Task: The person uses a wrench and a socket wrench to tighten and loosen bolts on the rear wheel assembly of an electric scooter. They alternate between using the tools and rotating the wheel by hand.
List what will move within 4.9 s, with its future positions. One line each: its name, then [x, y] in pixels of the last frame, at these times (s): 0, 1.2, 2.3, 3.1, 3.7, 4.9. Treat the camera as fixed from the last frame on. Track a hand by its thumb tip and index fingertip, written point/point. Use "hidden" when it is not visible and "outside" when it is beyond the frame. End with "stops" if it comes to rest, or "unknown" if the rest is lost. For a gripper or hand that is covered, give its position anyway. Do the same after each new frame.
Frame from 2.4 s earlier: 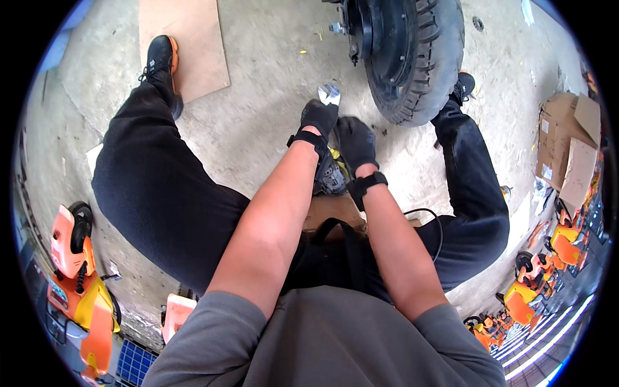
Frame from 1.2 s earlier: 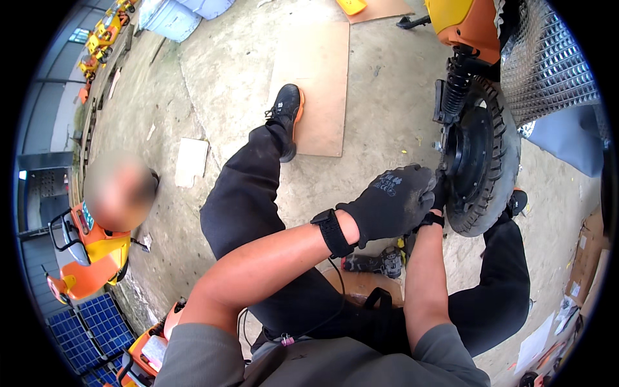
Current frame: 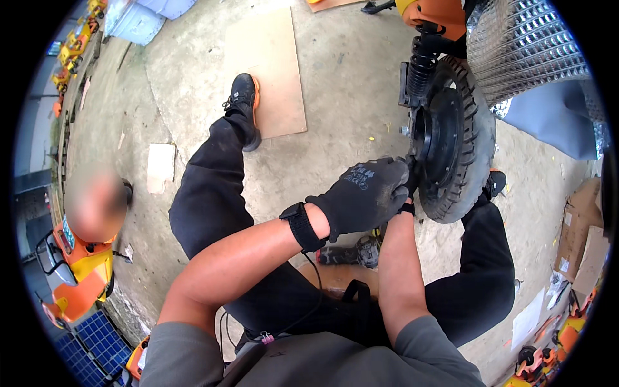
large adjustable wrench: hidden [385, 209] [385, 203] [379, 200] [381, 201] [400, 192]
left hand: [401, 194]/[403, 178] [412, 170]/[412, 154] [418, 168]/[414, 140] [418, 173]/[416, 140] [415, 175]/[417, 141] [414, 174]/[413, 145]
right hand: [409, 157]/[405, 157] [379, 219]/[389, 214] [384, 196]/[383, 197] [382, 191]/[380, 193] [384, 189]/[380, 193] [390, 194]/[399, 195]

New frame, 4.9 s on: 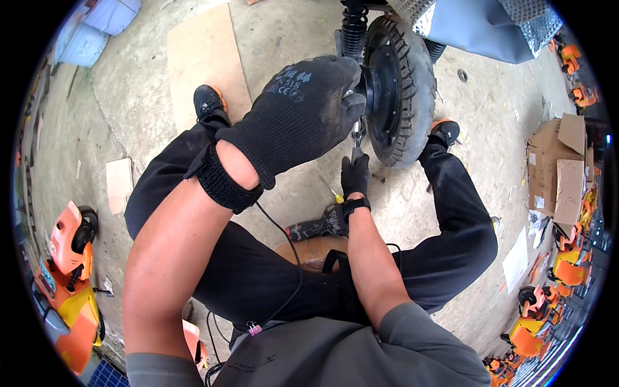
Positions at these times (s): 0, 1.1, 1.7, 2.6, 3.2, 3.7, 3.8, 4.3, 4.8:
right hand: [347, 158]/[356, 158] [355, 153]/[366, 159] [350, 157]/[353, 159] [358, 156]/[363, 153] [358, 154]/[363, 150] [357, 152]/[363, 147] [359, 151]/[366, 147] [356, 152]/[357, 149] [356, 151]/[350, 152]

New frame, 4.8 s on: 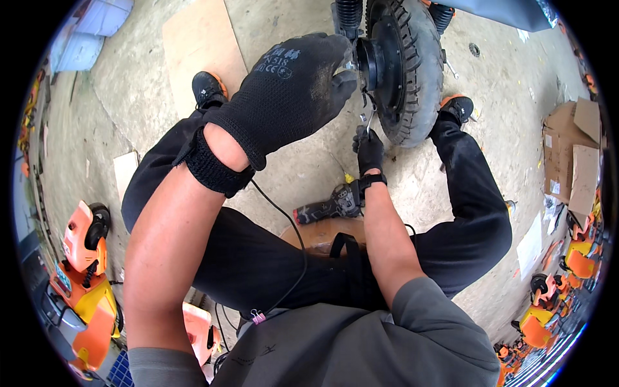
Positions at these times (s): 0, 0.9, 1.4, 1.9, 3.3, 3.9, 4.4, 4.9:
large adjustable wrench: [367, 138] [354, 142] [355, 143] [360, 140] [367, 138] [367, 140] [367, 138] [359, 141]
right hand: [362, 129]/[356, 130] [349, 125]/[348, 133] [345, 128]/[346, 133] [351, 127]/[352, 129] [366, 124]/[360, 135] [360, 127]/[368, 127] [360, 131]/[371, 124] [353, 133]/[352, 131]

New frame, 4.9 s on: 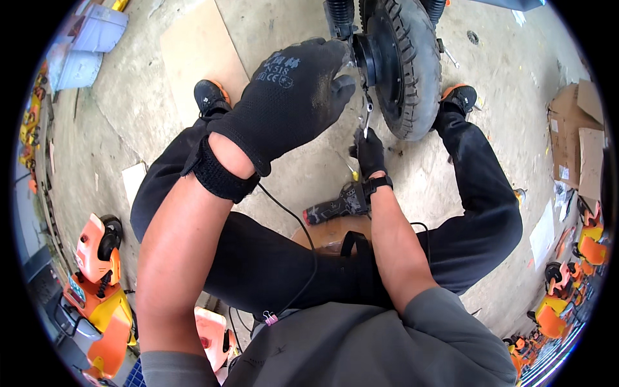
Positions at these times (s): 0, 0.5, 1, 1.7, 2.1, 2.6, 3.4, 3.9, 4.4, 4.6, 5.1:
large adjustable wrench: [365, 138] [350, 148] [340, 145] [344, 142] [342, 142] [344, 140] [360, 147] [350, 161] [350, 149] [346, 148] [344, 147]
left hand: [350, 84]/[342, 59] [350, 86]/[345, 60] [310, 92]/[305, 69] [305, 101]/[301, 77] [307, 104]/[303, 79] [308, 106]/[304, 81] [318, 99]/[313, 74] [321, 98]/[318, 72] [319, 96]/[314, 68] [319, 98]/[313, 69] [319, 101]/[315, 73]
right hand: [358, 131]/[357, 129] [358, 124]/[349, 125] [352, 120]/[345, 123] [350, 119]/[347, 121] [352, 120]/[347, 119] [353, 120]/[349, 122] [370, 116]/[351, 126] [348, 136]/[340, 146] [358, 124]/[351, 128] [353, 124]/[346, 127] [354, 121]/[347, 123]

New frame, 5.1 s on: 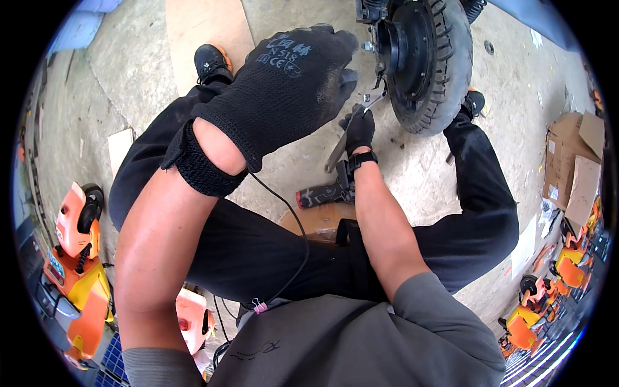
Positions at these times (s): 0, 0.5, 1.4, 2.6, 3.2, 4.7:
large adjustable wrench: [348, 132] [351, 131] [349, 131] [346, 157] stops
left hand: [349, 79]/[350, 49] [348, 82]/[351, 50] [350, 85]/[350, 54] [344, 68]/[339, 38] [304, 42]/[288, 35] unknown
right hand: [359, 106]/[352, 108] [360, 106]/[354, 108] [365, 102]/[352, 108] [348, 131]/[359, 136] [479, 53]/[471, 53] unknown

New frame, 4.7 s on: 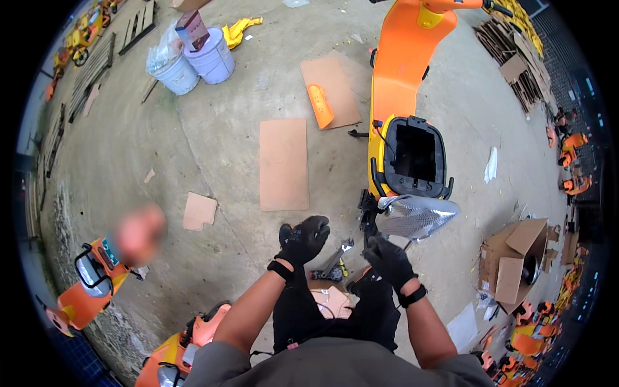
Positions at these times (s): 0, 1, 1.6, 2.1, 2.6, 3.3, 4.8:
left hand: [326, 229]/[324, 222] [394, 21]/outside [380, 10]/outside [381, 9]/[374, 4] [378, 13]/outside [382, 3]/outside [375, 2]/outside
right hand: [367, 253]/[372, 242] [382, 171]/[384, 179] [379, 182]/[378, 189] [339, 231]/[330, 233] [333, 240]/[325, 241] [325, 241]/[315, 240] [309, 249]/[319, 252]

